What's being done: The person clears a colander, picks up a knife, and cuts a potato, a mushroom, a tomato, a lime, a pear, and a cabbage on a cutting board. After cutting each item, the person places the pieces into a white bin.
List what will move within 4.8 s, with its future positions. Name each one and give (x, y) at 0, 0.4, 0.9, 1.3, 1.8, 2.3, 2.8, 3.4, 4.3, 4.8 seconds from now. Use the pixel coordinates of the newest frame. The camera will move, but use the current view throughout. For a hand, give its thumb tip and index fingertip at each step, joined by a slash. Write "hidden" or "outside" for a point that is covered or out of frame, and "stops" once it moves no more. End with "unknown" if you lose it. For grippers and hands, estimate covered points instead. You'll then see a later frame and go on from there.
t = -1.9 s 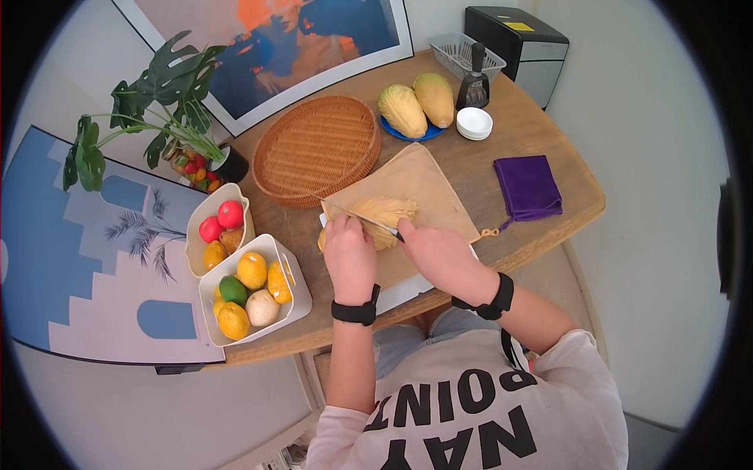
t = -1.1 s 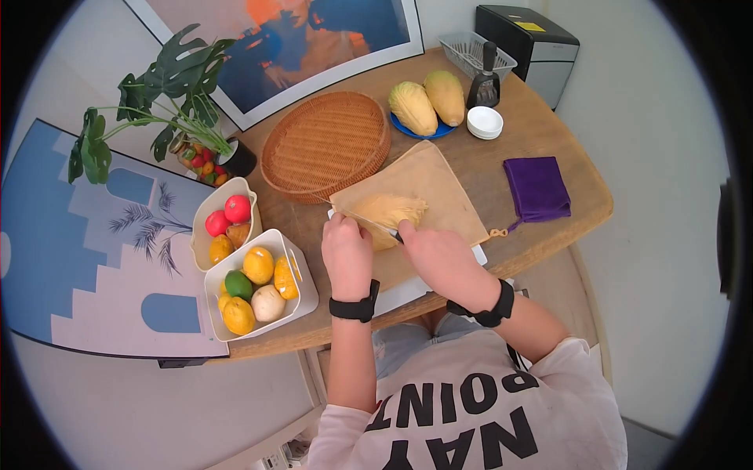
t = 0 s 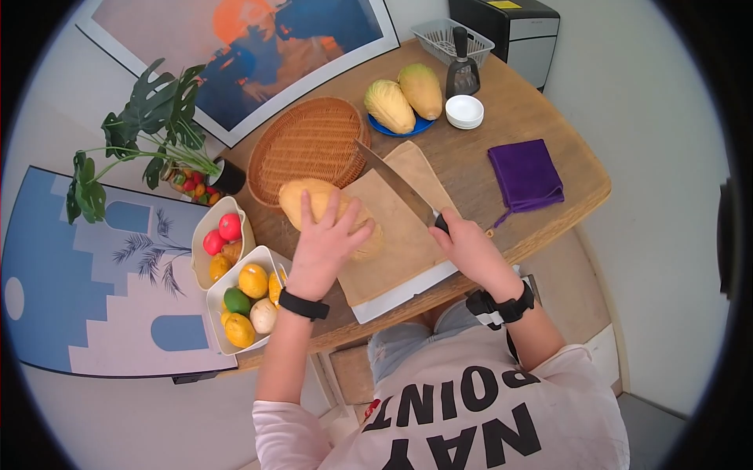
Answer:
kitchen knife with black handle: (409, 196) (411, 211) (411, 210) (414, 198) (399, 203) (412, 225) (418, 207) (403, 213) (398, 218) (386, 202)
pale yellow napa cabbage: (327, 214) (337, 208) (351, 217) (372, 232) (360, 236) (359, 256) (358, 242) (355, 243) (361, 239) (361, 240)
tan cutting board: (391, 226) (391, 226) (391, 226) (391, 226) (391, 226) (395, 231) (391, 243) stops
left hand: (348, 240)/(367, 223) (351, 255)/(362, 254) (374, 229)/(337, 196) (378, 255)/(376, 210) (385, 235)/(376, 209) (371, 271)/(374, 233) (374, 257)/(379, 219) (395, 229)/(391, 220) (387, 239)/(384, 225) (386, 236)/(380, 223)
right hand: (433, 232)/(445, 230) (435, 242)/(448, 235) (435, 243)/(446, 236) (438, 236)/(448, 231) (425, 237)/(434, 228) (444, 254)/(450, 245) (447, 242)/(454, 231) (440, 250)/(439, 240) (429, 248)/(432, 239) (419, 243)/(426, 234)

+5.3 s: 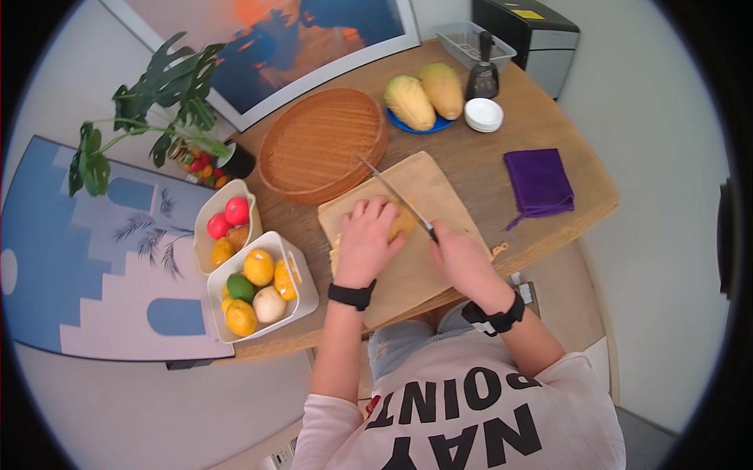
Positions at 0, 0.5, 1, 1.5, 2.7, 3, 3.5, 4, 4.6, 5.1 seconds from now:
kitchen knife with black handle: (405, 203) (394, 194) (395, 201) (390, 203) (384, 212) stops
pale yellow napa cabbage: (374, 236) (367, 239) (364, 243) (365, 249) (366, 239) (367, 239) (368, 236) (369, 235) (373, 230) (372, 229)
left hand: (400, 236)/(395, 216) (397, 235)/(391, 215) (395, 236)/(389, 217) (393, 235)/(385, 221) (384, 229)/(375, 223) (382, 228)/(373, 224) (380, 224)/(370, 219) stops
right hand: (434, 243)/(440, 235) (427, 239)/(431, 227) (425, 238)/(432, 228) (421, 243)/(429, 234) (416, 249)/(424, 241) (413, 252)/(422, 246) (414, 251)/(418, 242) (414, 250)/(418, 239) (414, 244)/(421, 236) (419, 245)/(426, 234)

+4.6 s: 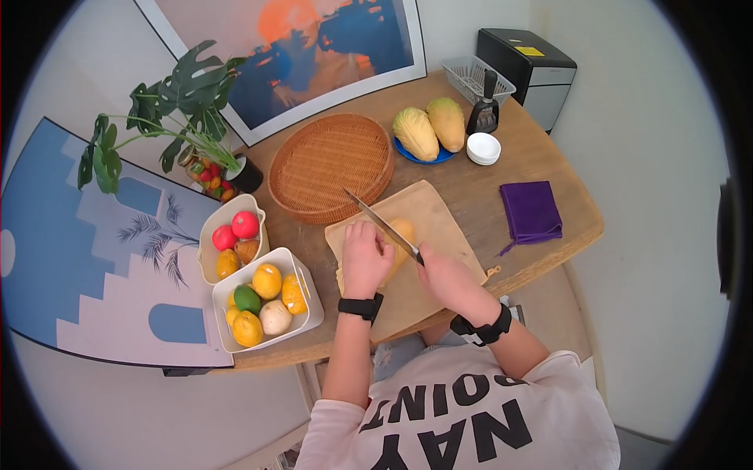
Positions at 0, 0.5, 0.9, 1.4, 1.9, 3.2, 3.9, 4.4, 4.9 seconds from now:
kitchen knife with black handle: (392, 233) (393, 233) (391, 234) (387, 232) (384, 234) (377, 243) (374, 245) (376, 253) (374, 255)
pale yellow napa cabbage: (382, 251) (380, 254) (380, 245) (403, 236) (407, 232) (399, 229) (392, 234) stops
left hand: (384, 245)/(376, 241) (387, 249)/(378, 243) (383, 247)/(375, 244) (387, 252)/(381, 249) (381, 252)/(376, 249) (380, 262)/(379, 259) (373, 265)/(372, 263) stops
right hand: (419, 266)/(426, 259) (424, 266)/(431, 257) (420, 267)/(427, 259) (419, 268)/(426, 261) (415, 267)/(420, 260) (414, 274)/(413, 263) (409, 278)/(415, 269) (410, 282)/(416, 275) (407, 285)/(415, 277)

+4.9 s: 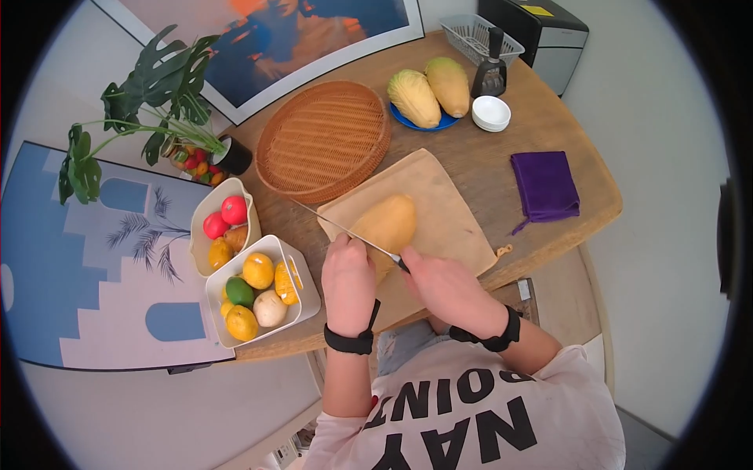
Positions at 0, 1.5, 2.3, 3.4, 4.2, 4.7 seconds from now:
kitchen knife with black handle: (367, 242) (435, 216) (431, 219) (427, 211) (435, 191) (422, 200)
pale yellow napa cabbage: (380, 231) (296, 153) (299, 161) stops
green-tipped napa cabbage: (448, 86) (448, 86) (454, 86) (401, 109) (395, 215) (394, 212)
left hand: (362, 257)/(362, 256) (305, 174)/(316, 135) (466, 87)/(430, 53) (416, 106)/(383, 60) (406, 227)/(394, 183) (403, 208)/(397, 202)
right hand: (405, 275)/(415, 267) (454, 241)/(458, 235) (454, 252)/(454, 239) (454, 250)/(455, 236) (458, 229)/(464, 220) (449, 235)/(455, 222)

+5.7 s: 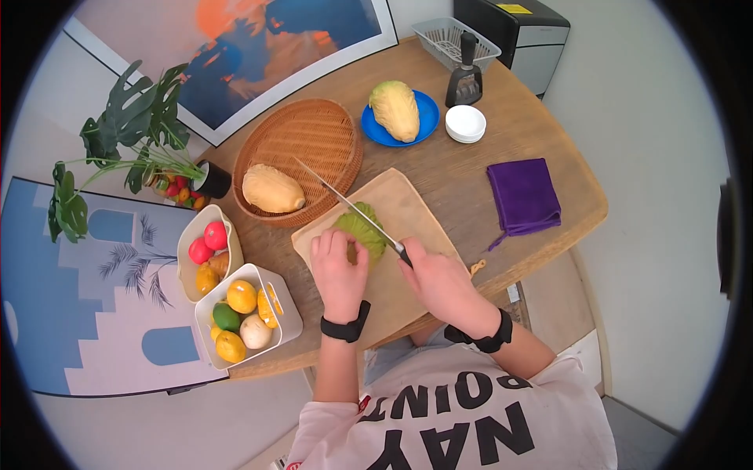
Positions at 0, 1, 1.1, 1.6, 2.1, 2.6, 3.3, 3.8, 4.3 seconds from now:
kitchen knife with black handle: (367, 219) (352, 248) (344, 254) (331, 266) (326, 277) (325, 287) (407, 231) stops
green-tipped napa cabbage: (354, 243) (353, 242) (353, 243) (349, 248) (349, 250) (352, 251) (360, 249) (347, 239) (349, 263)
left hand: (358, 245)/(351, 243) (349, 263)/(342, 259) (349, 268)/(341, 265) (344, 278)/(337, 274) (335, 287)/(328, 287) (331, 304)/(322, 307) (352, 266)/(391, 253) (333, 246)/(358, 226) (355, 285)/(340, 247)
right hand: (401, 267)/(409, 254) (397, 280)/(397, 271) (394, 286)/(392, 273) (386, 295)/(385, 285) (382, 303)/(381, 295) (383, 311)/(382, 302) (429, 264)/(437, 256) stops

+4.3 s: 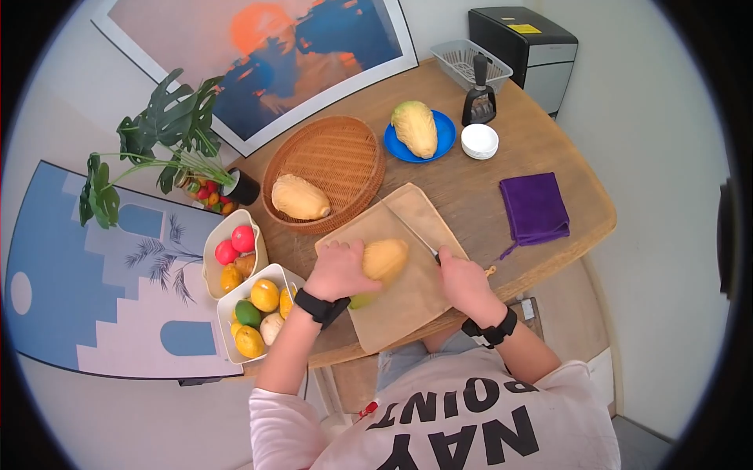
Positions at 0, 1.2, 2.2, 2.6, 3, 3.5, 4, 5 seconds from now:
kitchen knife with black handle: (421, 241) (408, 255) (388, 248) (387, 244) (377, 246) (381, 245) (372, 254) (368, 254)
green-tipped napa cabbage: (369, 266) (354, 266) (357, 265) stops
left hand: (374, 286)/(362, 251) (391, 255)/(387, 251) (377, 250)/(371, 249) (374, 251)/(368, 249) (370, 250)/(364, 249) (370, 257)/(363, 255) (365, 258)/(359, 256) (356, 261)/(346, 259)
right hand: (438, 269)/(446, 262) (434, 280)/(429, 265) (427, 286)/(423, 273) (425, 285)/(421, 272) (417, 285)/(414, 271) (418, 283)/(417, 273) (409, 289)/(407, 278) (404, 288)/(403, 279)

